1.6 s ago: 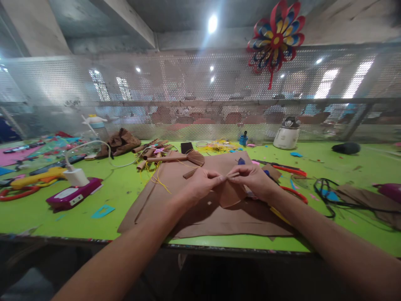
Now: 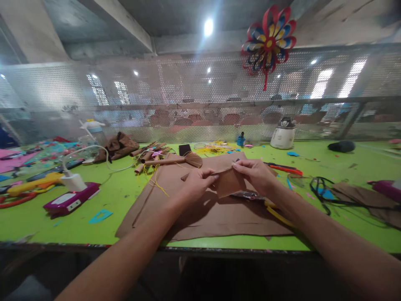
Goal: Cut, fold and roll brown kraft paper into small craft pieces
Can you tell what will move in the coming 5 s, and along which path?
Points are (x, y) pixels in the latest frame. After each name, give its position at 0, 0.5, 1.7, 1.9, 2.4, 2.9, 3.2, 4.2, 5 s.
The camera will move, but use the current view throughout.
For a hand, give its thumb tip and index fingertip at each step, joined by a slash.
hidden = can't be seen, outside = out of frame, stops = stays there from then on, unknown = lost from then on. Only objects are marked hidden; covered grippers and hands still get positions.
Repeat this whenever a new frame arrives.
small brown kraft paper piece: (229, 184) (227, 180) (231, 185) (231, 184) (227, 183) (228, 188) (230, 192) (231, 200) (231, 201)
left hand: (221, 179)/(225, 182) (217, 173)/(222, 169) (218, 177)/(222, 178) (220, 177)/(223, 177) (219, 172)/(222, 178) (221, 180)/(219, 188) (223, 182)/(222, 188) (225, 185)/(218, 193) (225, 192)/(219, 196)
right hand: (233, 167)/(233, 173) (235, 166)/(233, 170) (235, 167)/(235, 171) (236, 166)/(235, 170) (232, 168)/(232, 173) (231, 170)/(230, 174) (227, 177)/(229, 181) (226, 183)/(225, 185) (227, 186)/(230, 188)

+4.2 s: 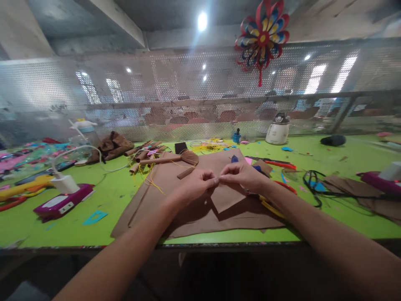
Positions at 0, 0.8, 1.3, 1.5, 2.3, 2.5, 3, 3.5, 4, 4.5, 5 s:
small brown kraft paper piece: (226, 196) (227, 197) (223, 191) (219, 192) (223, 225) (224, 226) (223, 223) stops
left hand: (220, 181)/(214, 189) (221, 189)/(214, 193) (213, 181)/(210, 186) (214, 180)/(214, 183) (215, 222)/(217, 226) (220, 221)/(221, 223) (217, 218)/(215, 220) (220, 218)/(213, 223) (216, 215)/(213, 217) (214, 216)/(214, 218) (212, 221)/(220, 221)
right hand: (221, 180)/(221, 181) (222, 182)/(226, 184) (226, 176)/(229, 180) (223, 177)/(226, 180) (230, 221)/(230, 227) (228, 221)/(228, 225) (233, 217)/(234, 222) (226, 217)/(230, 222) (226, 216)/(228, 219) (226, 218)/(226, 220) (230, 219)/(222, 223)

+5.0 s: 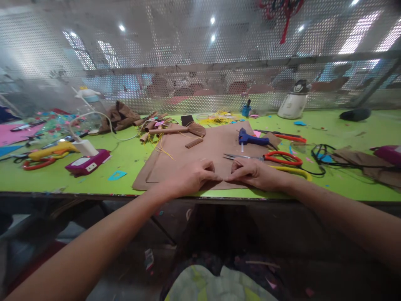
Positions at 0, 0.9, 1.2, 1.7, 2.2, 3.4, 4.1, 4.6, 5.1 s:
left hand: (217, 181)/(223, 182) (199, 184)/(209, 190) (213, 183)/(208, 187) (216, 178)/(210, 181) (216, 170)/(212, 175) (218, 175)/(217, 176) (217, 174)/(219, 176) (217, 173)/(215, 174) (216, 173)/(214, 175)
right hand: (233, 180)/(225, 183) (247, 184)/(237, 188) (233, 183)/(236, 187) (231, 175)/(231, 179) (230, 172)/(229, 176) (222, 174)/(223, 178) (223, 174)/(225, 178) stops

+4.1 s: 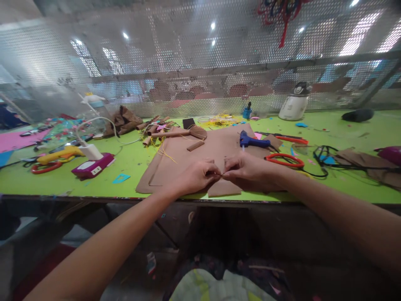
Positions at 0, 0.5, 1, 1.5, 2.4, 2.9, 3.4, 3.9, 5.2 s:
left hand: (219, 176)/(221, 178) (219, 176)/(217, 177) (218, 176)/(216, 177) (218, 173)/(218, 176) (219, 173)/(220, 176) (217, 173)/(219, 176) (213, 174)/(216, 175) (212, 175)/(213, 179) (209, 179)/(209, 181)

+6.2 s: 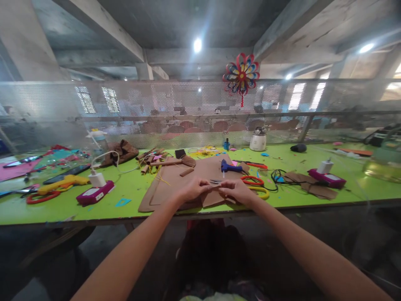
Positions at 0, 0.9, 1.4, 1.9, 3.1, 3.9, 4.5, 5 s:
small brown kraft paper piece: (213, 196) (218, 199) (218, 198) (218, 198) (215, 193) (212, 175) stops
left hand: (214, 189)/(210, 194) (220, 192)/(218, 197) (217, 192)/(217, 197) (220, 190)/(219, 197) (215, 185)/(211, 195) (210, 169)/(210, 174) (210, 173)/(209, 179) (208, 174)/(205, 180)
right hand: (220, 191)/(219, 190) (226, 189)/(222, 189) (222, 190)/(221, 190) (222, 190)/(222, 191) (217, 184)/(219, 187) (214, 167)/(216, 171) (214, 172)/(214, 175) (216, 171)/(215, 175)

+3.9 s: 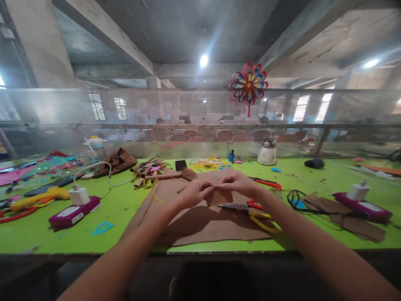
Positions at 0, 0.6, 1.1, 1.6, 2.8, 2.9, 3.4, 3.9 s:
small brown kraft paper piece: (217, 197) (217, 202) (218, 200) (220, 203) (217, 210) (217, 209) (221, 205) (218, 210)
left hand: (214, 190)/(214, 196) (214, 194)/(213, 201) (211, 196)/(208, 203) (216, 199)/(215, 204) (209, 202)/(205, 206) (209, 202)/(205, 206) (213, 201)/(213, 200) (215, 198)/(219, 198)
right hand: (220, 188)/(221, 192) (218, 194)/(219, 197) (221, 192)/(220, 196) (219, 194)/(218, 198) (223, 202)/(222, 204) (223, 202)/(221, 204) (227, 196)/(218, 189) (222, 203)/(222, 205)

